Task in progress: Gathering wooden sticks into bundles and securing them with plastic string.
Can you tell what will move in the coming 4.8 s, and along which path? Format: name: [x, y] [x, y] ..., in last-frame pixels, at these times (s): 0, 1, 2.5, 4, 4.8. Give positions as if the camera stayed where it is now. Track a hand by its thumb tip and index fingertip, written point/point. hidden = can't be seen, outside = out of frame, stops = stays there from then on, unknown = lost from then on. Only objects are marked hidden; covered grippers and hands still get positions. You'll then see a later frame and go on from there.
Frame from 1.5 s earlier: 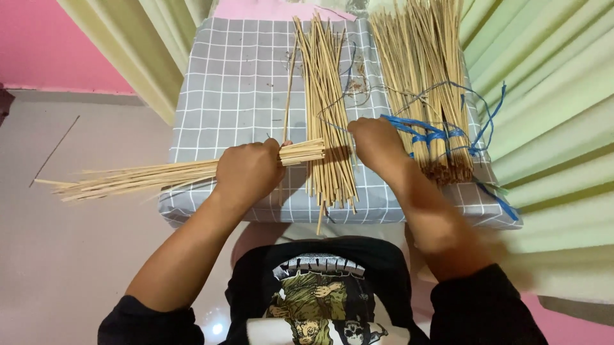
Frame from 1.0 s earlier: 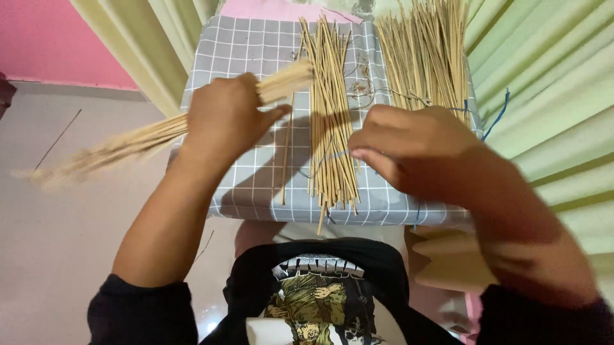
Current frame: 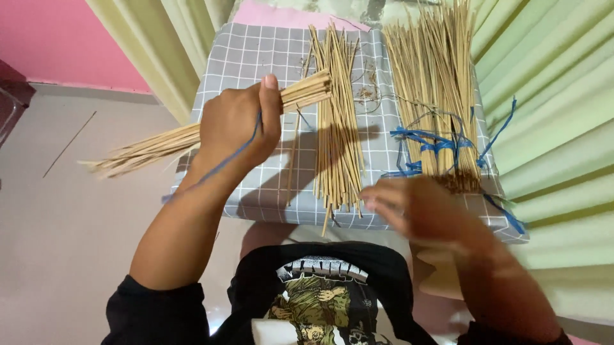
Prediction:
bundle of wooden sticks: [209, 130] [225, 151] [276, 174] [251, 178] [211, 180]
blue plastic string: [245, 144] [323, 196] [344, 197] [323, 190] [323, 200]
left hand: [279, 84]/[273, 123] [335, 159]/[321, 170] [340, 187]/[331, 193] [323, 181]/[313, 189] [321, 172]/[304, 194]
right hand: [373, 202]/[362, 202] [374, 189]/[378, 199] [370, 152]/[367, 165] [316, 196]/[314, 202] [341, 200]/[340, 212]

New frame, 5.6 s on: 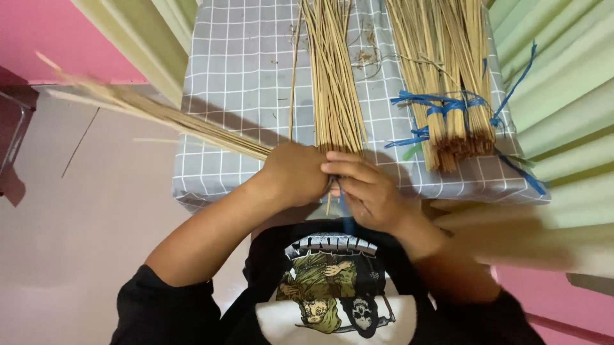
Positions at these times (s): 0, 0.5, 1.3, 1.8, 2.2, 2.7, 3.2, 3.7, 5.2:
bundle of wooden sticks: [211, 133] [239, 133] [315, 85] [321, 100] [314, 106] [317, 109] [318, 117] [318, 118] [314, 108]
blue plastic string: [340, 189] [358, 200] [392, 176] [354, 170] [345, 176] [347, 178] [340, 185] [339, 183] [341, 179]
left hand: [324, 175]/[312, 182] [340, 188]/[326, 186] [389, 182]/[383, 171] [351, 168]/[358, 163] [341, 160]/[347, 154] [346, 165]/[344, 173] [337, 169]/[343, 162] [333, 167]/[337, 159] [311, 183]/[316, 178]
right hand: [330, 188]/[331, 188] [345, 207]/[343, 205] [408, 185]/[395, 181] [379, 174]/[361, 165] [354, 161]/[352, 144] [348, 166]/[340, 155] [350, 176]/[342, 175] [345, 176]/[338, 175] [368, 202]/[384, 168]

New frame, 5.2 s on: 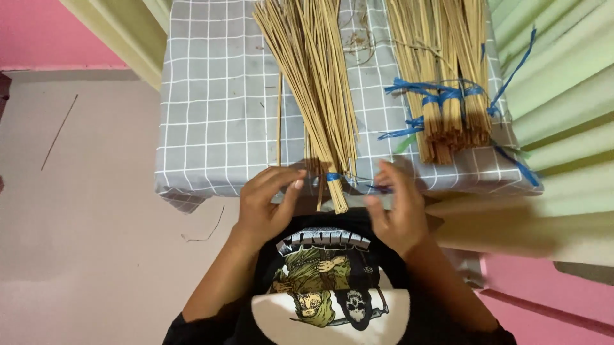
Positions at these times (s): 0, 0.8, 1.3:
bundle of wooden sticks: [303, 101] [421, 48] [438, 28]
blue plastic string: [333, 176] [449, 145] hidden
left hand: [302, 181]/[306, 176] [269, 161]/[270, 154] [269, 162]/[274, 156]
right hand: [361, 200]/[378, 163] [449, 163]/[459, 135] [451, 115]/[455, 91]

